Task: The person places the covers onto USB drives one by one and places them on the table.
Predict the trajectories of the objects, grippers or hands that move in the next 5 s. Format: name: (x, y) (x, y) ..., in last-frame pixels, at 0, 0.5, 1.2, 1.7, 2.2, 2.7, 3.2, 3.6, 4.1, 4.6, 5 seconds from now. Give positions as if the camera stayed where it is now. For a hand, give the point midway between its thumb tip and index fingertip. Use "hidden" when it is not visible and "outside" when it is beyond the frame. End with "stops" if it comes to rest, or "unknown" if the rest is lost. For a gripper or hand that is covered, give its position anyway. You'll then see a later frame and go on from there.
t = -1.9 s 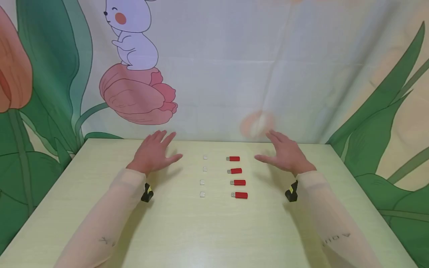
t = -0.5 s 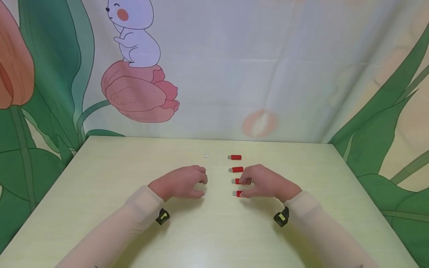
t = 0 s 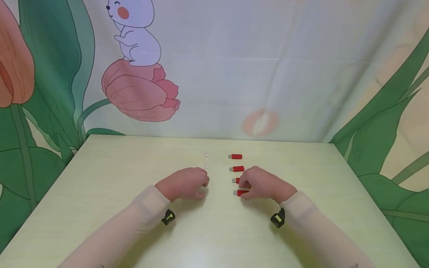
red USB drive: (241, 193) (241, 193) (241, 193) (240, 193) (240, 193) (240, 192) (240, 192) (243, 192) (237, 193) (235, 190) (233, 190)
clear USB cap: hidden hidden hidden hidden hidden (206, 191) (207, 192) (206, 192) (211, 190) (217, 190) (218, 190)
left hand: (199, 185) (198, 186) (199, 185) (198, 185) (200, 186) (202, 187) (201, 188) (200, 189) (207, 188) (211, 187) (212, 187)
right hand: (237, 187) (234, 190) (233, 190) (233, 190) (234, 190) (233, 190) (233, 190) (235, 189) (228, 190) (226, 187) (225, 186)

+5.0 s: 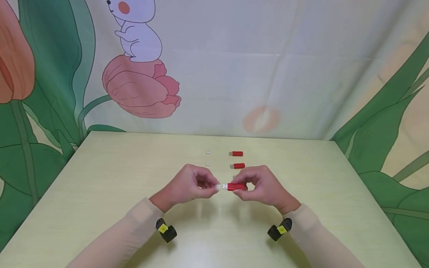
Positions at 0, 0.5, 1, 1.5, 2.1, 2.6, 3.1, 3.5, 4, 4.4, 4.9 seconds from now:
red USB drive: (234, 187) (233, 187) (232, 187) (231, 188) (230, 186) (228, 183) (226, 185) stops

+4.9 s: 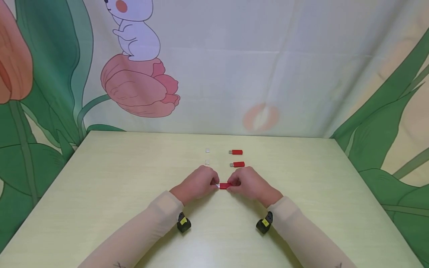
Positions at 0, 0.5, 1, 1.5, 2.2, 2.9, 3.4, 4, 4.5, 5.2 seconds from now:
left hand: (213, 181) (213, 181) (208, 176) (202, 170) stops
right hand: (221, 183) (222, 183) (225, 179) (231, 172) stops

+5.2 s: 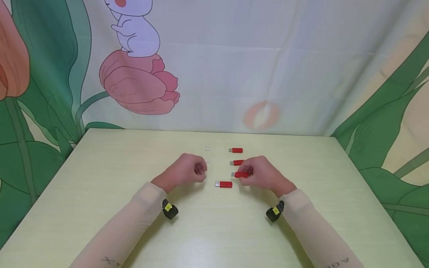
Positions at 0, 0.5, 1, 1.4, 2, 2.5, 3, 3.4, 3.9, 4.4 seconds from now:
red USB drive: (240, 175) (235, 173) (235, 173) (234, 172) (233, 171) (232, 171) (231, 171) stops
clear USB cap: (206, 173) (210, 173) (213, 173) (215, 169) (219, 171) stops
left hand: (201, 171) (207, 171) (210, 171) (211, 168) (214, 168) stops
right hand: (232, 173) (226, 171) (226, 170) (226, 169) (225, 169) (224, 170) (223, 169) stops

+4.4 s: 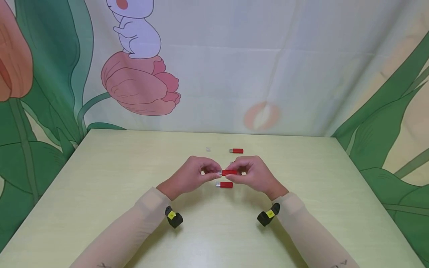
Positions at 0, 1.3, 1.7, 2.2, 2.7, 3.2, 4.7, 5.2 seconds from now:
left hand: (216, 171) (215, 168) (214, 170) (214, 170) (214, 171) (212, 169) (204, 159) (200, 161)
right hand: (220, 170) (223, 169) (223, 171) (223, 172) (223, 172) (224, 171) (230, 161) (231, 163)

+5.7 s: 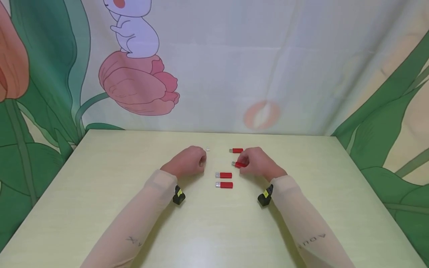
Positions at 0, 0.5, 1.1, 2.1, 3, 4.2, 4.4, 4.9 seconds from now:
red USB drive: (239, 165) (242, 166) (238, 171) (234, 171) (234, 171) (232, 171) (231, 171) (229, 166)
clear USB cap: (204, 163) (203, 165) (212, 169) (220, 171) (221, 171) (222, 171) (222, 171) (219, 165)
left hand: (199, 162) (199, 163) (208, 168) (215, 170) (215, 170) (217, 170) (217, 169) (217, 165)
right hand: (232, 164) (233, 165) (230, 169) (226, 169) (226, 169) (224, 169) (223, 169) (221, 164)

